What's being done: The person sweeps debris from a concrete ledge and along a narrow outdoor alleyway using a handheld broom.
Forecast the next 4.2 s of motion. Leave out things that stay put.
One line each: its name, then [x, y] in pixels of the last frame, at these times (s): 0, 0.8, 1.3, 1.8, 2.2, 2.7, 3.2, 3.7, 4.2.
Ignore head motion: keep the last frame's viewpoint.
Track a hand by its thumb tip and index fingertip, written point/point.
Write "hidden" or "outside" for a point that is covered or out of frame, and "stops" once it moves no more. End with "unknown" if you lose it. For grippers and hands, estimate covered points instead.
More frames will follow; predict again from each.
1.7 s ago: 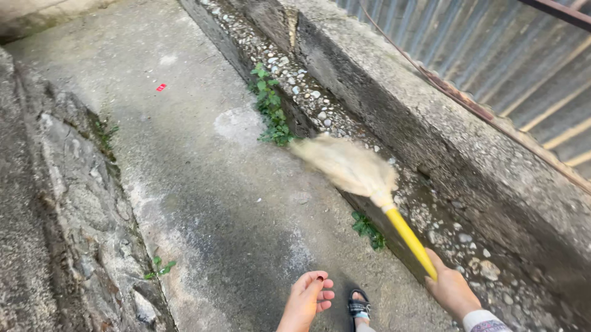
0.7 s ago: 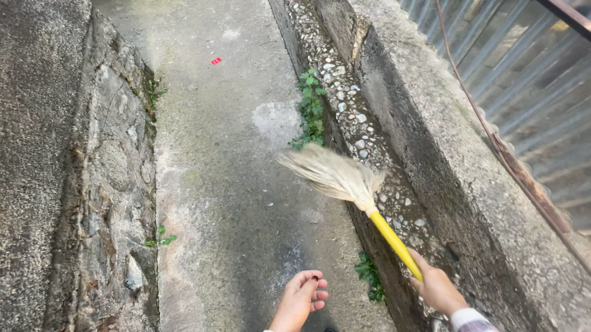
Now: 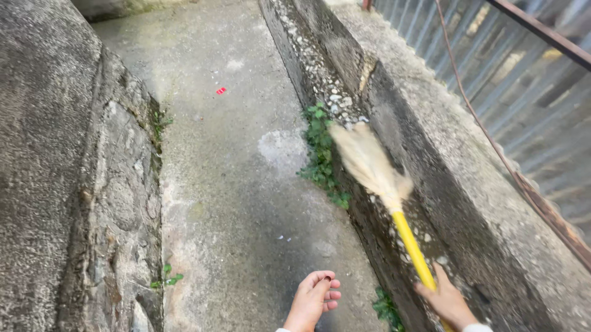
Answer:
straw hand broom with yellow handle: [393, 207] [386, 178] [401, 147] [387, 107] [357, 99] [348, 76] [346, 60] stops
left hand: [328, 277]/[333, 275] [304, 189]/[311, 191] [303, 147]/[299, 142] [319, 101]/[305, 79] [332, 78]/[317, 60] [333, 63]/[317, 48] [332, 61]/[317, 49] [325, 57]/[311, 44] [310, 46]/[297, 35]
right hand: [416, 284]/[435, 259] [392, 231]/[401, 216] [395, 191]/[401, 183] [396, 155]/[406, 138] [398, 136]/[399, 121] [390, 111]/[389, 98] [381, 91]/[380, 83] [375, 92]/[375, 90] [364, 93]/[368, 88]

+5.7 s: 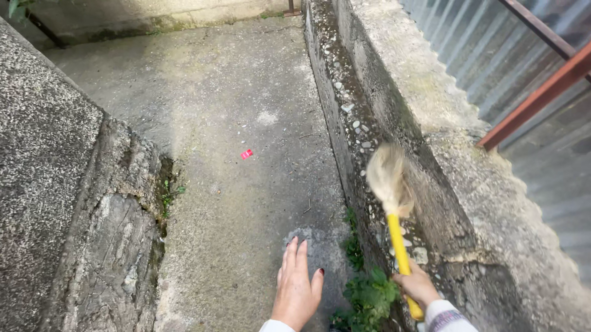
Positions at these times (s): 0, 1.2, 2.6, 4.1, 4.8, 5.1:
straw hand broom with yellow handle: [392, 212] [337, 167] [325, 67] [316, 5] outside outside
left hand: [318, 271]/[300, 242] [286, 208]/[275, 182] [287, 80]/[276, 66] outside outside outside
right hand: [394, 277]/[401, 255] [359, 230]/[367, 210] [331, 104]/[334, 100] [316, 34]/[320, 36] [307, 7]/[310, 10] [296, 3]/[298, 5]

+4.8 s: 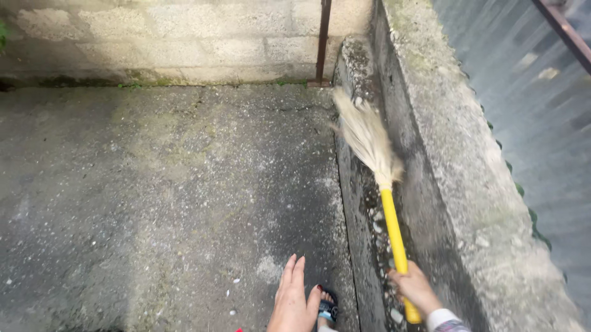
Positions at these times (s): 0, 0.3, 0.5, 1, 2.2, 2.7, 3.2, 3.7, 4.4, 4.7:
straw hand broom with yellow handle: [385, 187] [355, 186] [394, 138] [448, 126] [416, 52] [397, 32] [385, 13] [425, 18] [350, 42] [348, 63]
left hand: [315, 288]/[297, 258] [314, 269]/[297, 241] [317, 245]/[304, 217] [347, 202]/[336, 178] [351, 83]/[344, 69] [338, 74]/[332, 60] [335, 70]/[327, 57] [342, 73]/[334, 61] [332, 64]/[323, 54] [324, 61]/[315, 50]
right hand: [390, 270]/[396, 272] [365, 254]/[370, 254] [384, 236]/[396, 236] [433, 224]/[443, 226] [415, 109]/[422, 112] [406, 89]/[414, 90] [399, 69]/[407, 66] [422, 70]/[428, 72] [377, 83]/[380, 80] [353, 93]/[357, 98]

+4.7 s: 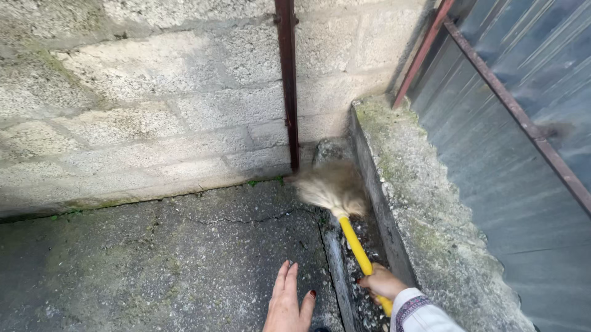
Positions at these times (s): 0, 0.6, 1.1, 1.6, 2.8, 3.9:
straw hand broom with yellow handle: [342, 216] [299, 169] [282, 153] [233, 189] [194, 139] [138, 173]
left hand: [309, 294]/[291, 262] [286, 245]/[270, 223] [253, 228]/[240, 213] [244, 200]/[230, 188] [211, 150]/[198, 142] [164, 143]/[150, 149]
right hand: [357, 279]/[362, 276] [343, 223]/[346, 214] [300, 197]/[305, 186] [289, 211]/[278, 199] [230, 155]/[225, 147] [191, 139]/[180, 141]

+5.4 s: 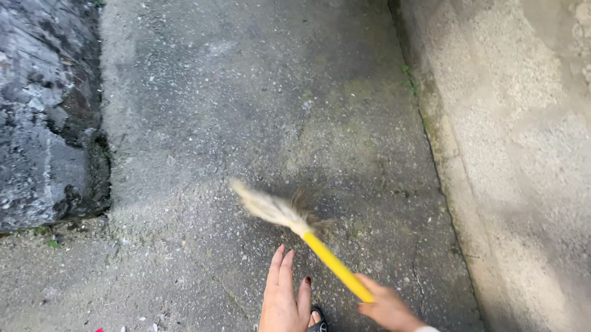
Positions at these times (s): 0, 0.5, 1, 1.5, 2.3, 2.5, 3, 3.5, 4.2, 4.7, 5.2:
straw hand broom with yellow handle: [304, 232] [380, 191] [326, 177] [285, 176] [315, 157] [252, 191] [375, 142] [252, 173] [220, 189] [266, 198] [172, 299]
left hand: [306, 282]/[290, 252] [271, 267]/[253, 242] [276, 253]/[259, 230] [277, 240]/[259, 218] [276, 229]/[260, 210] [277, 228]/[262, 208] [279, 234]/[263, 215] [263, 226]/[247, 209] [241, 284]/[222, 272] outside outside
right hand: [361, 307]/[359, 273] [380, 246]/[384, 242] [381, 257]/[386, 229] [311, 233]/[314, 210] [328, 212]/[332, 199] [296, 237]/[292, 217] [375, 188]/[381, 188] [312, 222]/[314, 198] [261, 229]/[260, 212] [305, 254]/[311, 243] [243, 308]/[247, 303]

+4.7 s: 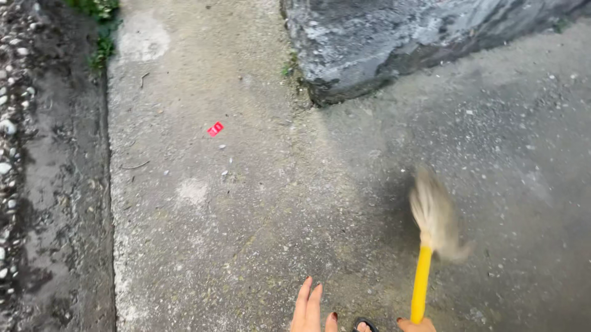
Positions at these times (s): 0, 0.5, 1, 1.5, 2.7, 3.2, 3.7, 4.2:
straw hand broom with yellow handle: [426, 244] [305, 203] [290, 237] [299, 261] [228, 322] [225, 187] [214, 226] [171, 298]
left hand: [328, 317]/[316, 287] outside/[265, 304] outside/[209, 324] outside outside/[210, 323] [240, 311]/[223, 299] [218, 322]/[199, 313] outside/[184, 325]
right hand: [393, 312]/[402, 312] [332, 279]/[333, 279] [280, 291]/[287, 297] outside [283, 318]/[273, 308] [281, 229]/[272, 202] [260, 241]/[253, 230] [228, 316]/[223, 290]

